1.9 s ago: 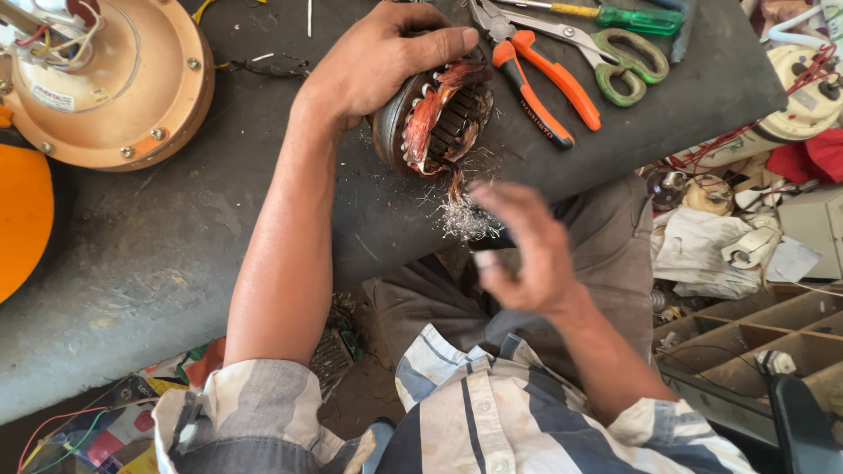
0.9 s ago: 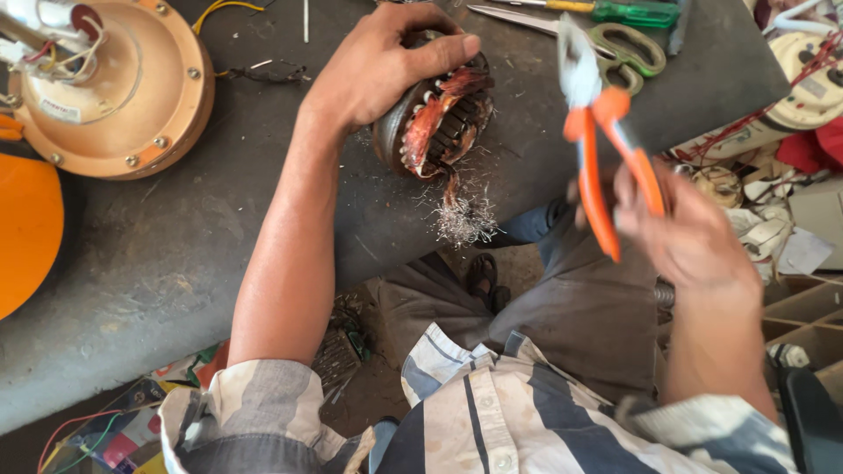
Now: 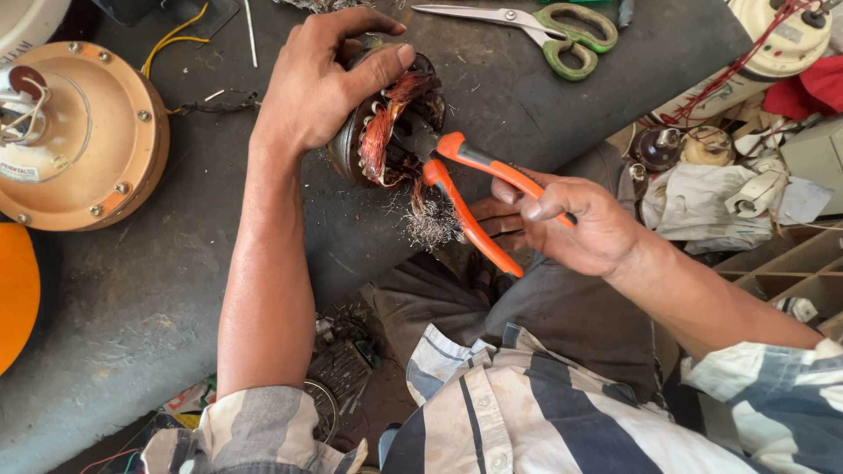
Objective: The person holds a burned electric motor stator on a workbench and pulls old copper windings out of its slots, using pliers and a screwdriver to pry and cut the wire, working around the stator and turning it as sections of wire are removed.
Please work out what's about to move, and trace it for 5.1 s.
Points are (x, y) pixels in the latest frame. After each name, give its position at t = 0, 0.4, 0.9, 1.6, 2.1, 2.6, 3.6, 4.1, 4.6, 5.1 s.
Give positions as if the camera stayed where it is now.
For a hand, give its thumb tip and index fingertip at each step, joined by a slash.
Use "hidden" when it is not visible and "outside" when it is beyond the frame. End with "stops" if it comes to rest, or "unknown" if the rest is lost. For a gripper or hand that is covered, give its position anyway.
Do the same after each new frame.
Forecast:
motor stator with copper windings: (385, 121) (384, 137) (343, 164) (421, 177) (414, 149) (422, 155) (408, 157) (402, 165) (397, 180) (395, 192)
orange-handled pliers: (461, 174) (456, 192) (418, 216) (512, 247) (513, 212) (508, 208) (495, 225) (497, 249) (496, 259) (486, 258)
left hand: (405, 59)/(391, 27) (416, 87)/(393, 38) (366, 128)/(360, 81) (444, 130)/(435, 45) (430, 111)/(430, 19) (435, 123)/(440, 17) (427, 124)/(418, 6) (428, 130)/(419, 12) (426, 149)/(423, 25) (425, 167)/(415, 40)
right hand: (536, 209)/(508, 202) (517, 251)/(500, 229) (475, 291)/(455, 235) (560, 311)/(539, 277) (588, 247)/(559, 236) (567, 265)/(543, 236) (579, 276)/(541, 249) (575, 314)/(524, 277) (573, 329)/(524, 283) (559, 316)/(514, 281)

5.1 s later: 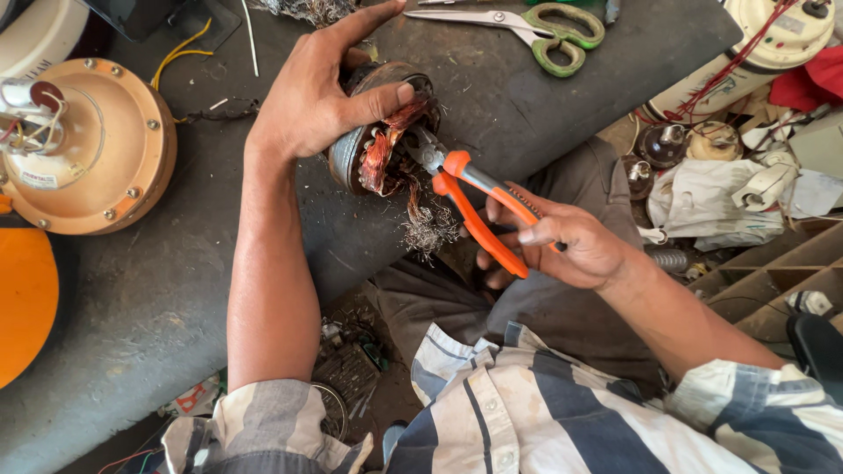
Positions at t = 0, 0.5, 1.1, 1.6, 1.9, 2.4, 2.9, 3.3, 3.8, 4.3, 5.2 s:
motor stator with copper windings: (382, 132) (382, 135) (384, 130) (388, 129) (389, 131) (367, 150) (374, 167) (371, 172) (379, 167) (373, 164) (367, 164)
orange-handled pliers: (462, 187) (473, 200) (478, 196) (482, 194) (483, 208) (478, 217) (481, 259) (509, 283) (461, 215) (439, 207) (445, 217)
left hand: (404, 104)/(391, 3) (396, 108)/(401, 0) (396, 103)/(400, 3) (401, 103)/(404, 2) (402, 110)/(406, 4) (369, 90)/(371, 26) (396, 138)/(420, 69) (396, 139)/(423, 74) (403, 130)/(427, 71) (398, 128)/(419, 66) (377, 118)/(409, 51)
right hand: (531, 239)/(493, 217) (520, 272)/(501, 227) (549, 253)/(513, 226) (545, 248)/(520, 227) (522, 275)/(511, 232) (505, 253)/(500, 231) (510, 309)/(500, 283) (594, 341)/(549, 308) (543, 249)/(495, 241) (498, 258)/(476, 242) (493, 290)/(484, 243)

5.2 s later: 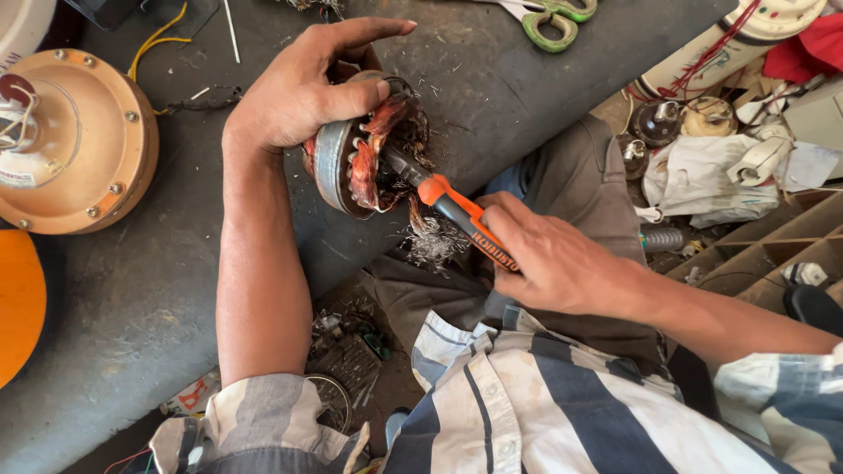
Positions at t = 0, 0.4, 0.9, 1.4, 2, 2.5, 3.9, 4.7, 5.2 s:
motor stator with copper windings: (369, 149) (367, 138) (373, 133) (377, 129) (367, 125) (377, 137) (383, 131) (375, 130) (362, 113)
orange-handled pliers: (449, 203) (453, 185) (459, 181) (467, 190) (471, 193) (495, 248) (475, 216) (493, 224) (506, 129)
left hand: (380, 99)/(410, 26) (382, 96)/(414, 24) (402, 104)/(419, 21) (398, 91)/(417, 2) (379, 76)/(403, 3) (399, 116)/(439, 39) (422, 105)/(453, 49) (406, 101)/(442, 44) (358, 62)/(406, 13)
right hand: (501, 276)/(491, 229) (535, 232)/(505, 217) (520, 231)/(482, 211) (513, 247)/(497, 221) (494, 238)/(491, 206) (525, 294)/(498, 271) (534, 268)/(520, 264) (529, 274)/(519, 259) (563, 182)/(543, 156)

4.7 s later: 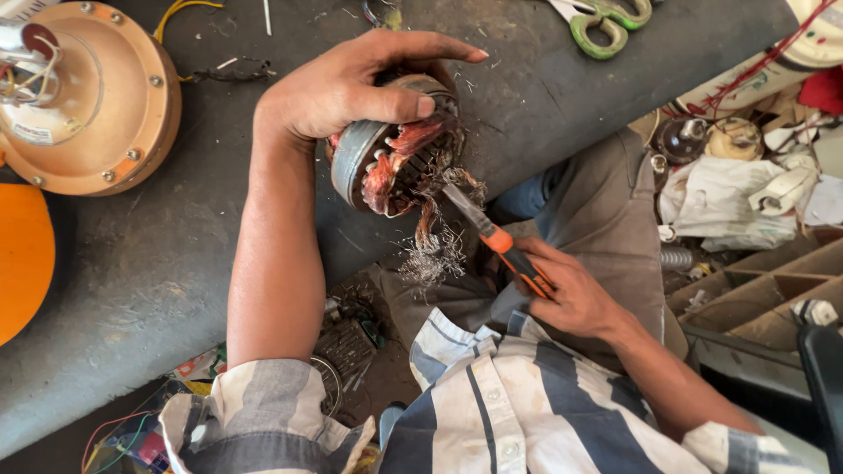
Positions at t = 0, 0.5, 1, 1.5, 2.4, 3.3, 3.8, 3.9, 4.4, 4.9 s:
motor stator with copper windings: (394, 147) (381, 126) (373, 98) (379, 94) (392, 77) (398, 69) (398, 73) (398, 72) (399, 75) (399, 67)
orange-handled pliers: (507, 250) (535, 158) (537, 67) (529, 33) stops
left hand: (431, 122)/(478, 60) (383, 71)/(442, 20) (373, 31)/outside (395, 23)/outside (400, 4)/outside (404, 2)/outside (407, 6)/outside (408, 5)/outside (410, 11)/outside (414, 4)/outside
right hand: (538, 306)/(529, 289) (588, 219)/(571, 187) (595, 55)/(595, 24) outside outside outside (568, 33)/outside (569, 30)/outside outside outside

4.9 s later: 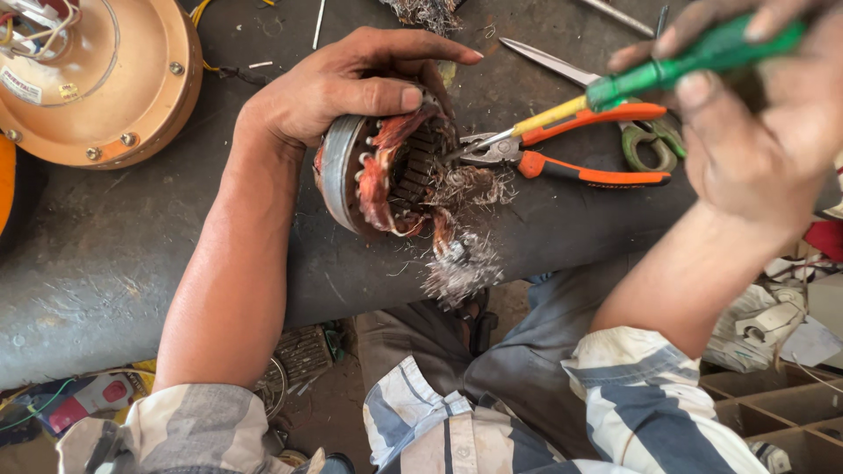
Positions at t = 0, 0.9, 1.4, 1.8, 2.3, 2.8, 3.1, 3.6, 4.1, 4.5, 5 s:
motor stator with copper windings: (386, 167) (387, 168) (387, 170) (388, 170) (388, 187) (381, 198) (377, 195) (378, 200) (370, 206) (358, 209) (348, 216)
orange-handled pliers: (553, 147) (553, 147) (553, 147) (553, 147) (553, 147) (553, 147) (553, 147) (553, 147) (553, 147) (521, 170) (485, 184)
green-handled screwdriver: (593, 99) (741, 74) (599, 60) (553, 90) stops
tangled bunch of burnt wire: (461, 266) (461, 266) (461, 266) (461, 266) (450, 283) (436, 292) (435, 291) (426, 298) stops
left hand: (415, 116)/(475, 63) (415, 129)/(475, 61) (412, 115)/(472, 67) (412, 118)/(475, 64) (426, 160)/(482, 99) (417, 152)/(473, 114) (406, 146)/(463, 112) (414, 150)/(470, 108) (399, 157)/(453, 123) (376, 168)/(451, 124) (369, 172)/(447, 121)
right hand: (685, 84)/(747, 48) (775, 32)/(758, 39) (633, 119)/(619, 116) (487, 189)/(505, 144) (449, 203)/(469, 195) (448, 233)/(466, 236) (448, 228)/(458, 210) (443, 248)/(448, 234) (449, 275)/(449, 228) (451, 275)/(457, 237) (464, 224)/(466, 202)

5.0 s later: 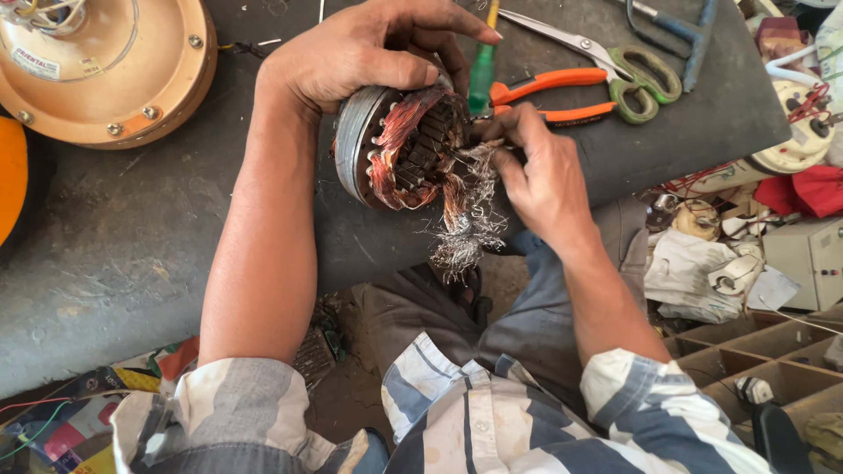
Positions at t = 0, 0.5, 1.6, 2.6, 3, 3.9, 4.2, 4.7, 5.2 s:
motor stator with copper windings: (400, 141) (406, 143) (416, 153) (412, 151) (414, 150) (423, 120) (435, 105) (436, 105) (445, 104)
tangled bunch of burnt wire: (468, 234) (467, 240) (464, 245) (462, 246) (463, 244) (520, 80) (485, 16) (454, 15) hidden
left hand: (424, 90)/(489, 38) (430, 93)/(501, 46) (452, 106)/(493, 71) (444, 100)/(490, 57) (446, 101)/(497, 62) (458, 33)/(440, 55) (474, 48)/(472, 4) (476, 51)/(461, 13) (478, 98)/outside
right hand: (496, 153)/(498, 130) (461, 179)/(483, 153) (474, 199)/(480, 176) (476, 193)/(486, 180) (483, 207)/(482, 188) (513, 93)/(516, 71) (504, 42)/outside (462, 134)/(498, 63) (509, 139)/(523, 111)

